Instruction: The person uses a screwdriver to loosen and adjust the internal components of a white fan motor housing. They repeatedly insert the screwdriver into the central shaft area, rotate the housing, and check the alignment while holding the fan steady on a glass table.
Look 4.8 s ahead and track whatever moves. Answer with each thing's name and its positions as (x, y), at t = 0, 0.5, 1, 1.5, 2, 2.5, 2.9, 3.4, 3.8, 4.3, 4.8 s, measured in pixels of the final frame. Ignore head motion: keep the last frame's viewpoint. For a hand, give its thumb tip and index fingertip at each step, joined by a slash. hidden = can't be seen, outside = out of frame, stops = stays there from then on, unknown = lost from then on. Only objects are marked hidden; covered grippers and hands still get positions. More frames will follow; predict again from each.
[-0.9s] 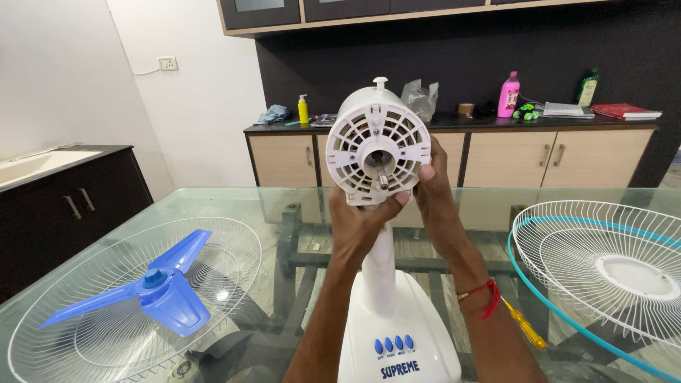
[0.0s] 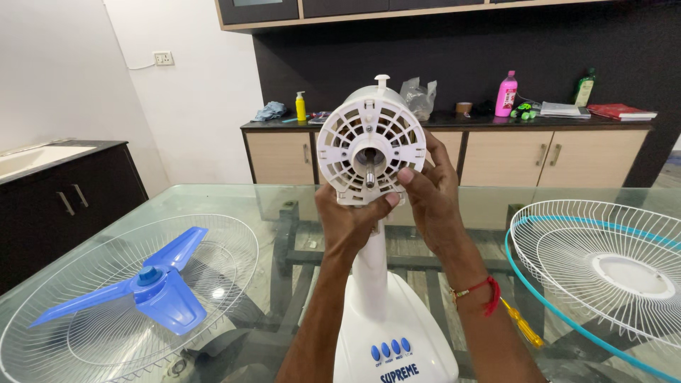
left hand: (396, 192)/(379, 170) (400, 191)/(389, 172) (401, 193)/(381, 172) (378, 197)/(367, 162) (357, 206)/(330, 156) (364, 217)/(317, 145) (357, 210)/(318, 149) (355, 212)/(320, 149) (358, 213)/(334, 161) (350, 209)/(338, 162) (352, 201)/(349, 166)
right hand: (403, 172)/(412, 131) (406, 170)/(414, 137) (409, 168)/(410, 151) (407, 189)/(416, 150) (379, 194)/(408, 138) (362, 212)/(386, 158) (360, 204)/(387, 154) (360, 204)/(388, 154) (362, 205)/(390, 154) (364, 206)/(396, 150) (357, 205)/(399, 157)

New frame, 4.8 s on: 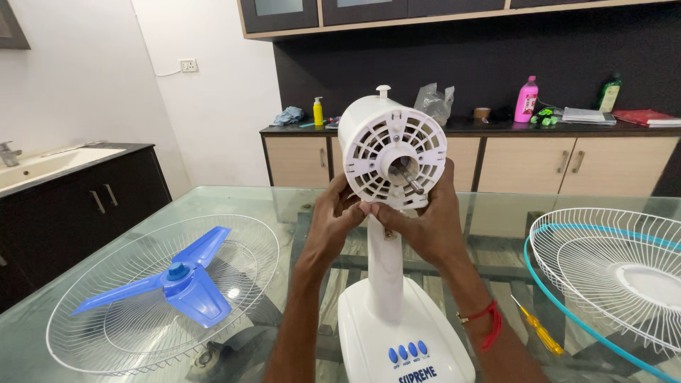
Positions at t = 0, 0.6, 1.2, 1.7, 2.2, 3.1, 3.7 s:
white table fan motor housing: (393, 153) (386, 154) (383, 153) (385, 153) (381, 152) stops
left hand: (367, 205)/(364, 172) (366, 202)/(369, 171) (377, 136)/(358, 60) (416, 161)/(401, 119) (412, 162)/(403, 120) (415, 161)/(400, 119) (401, 148)/(381, 108)
right hand: (372, 209)/(414, 164) (422, 180)/(428, 149) (417, 173)/(422, 132) (419, 165)/(421, 132) (421, 163)/(417, 132) (433, 164)/(419, 135) (413, 162)/(416, 134)

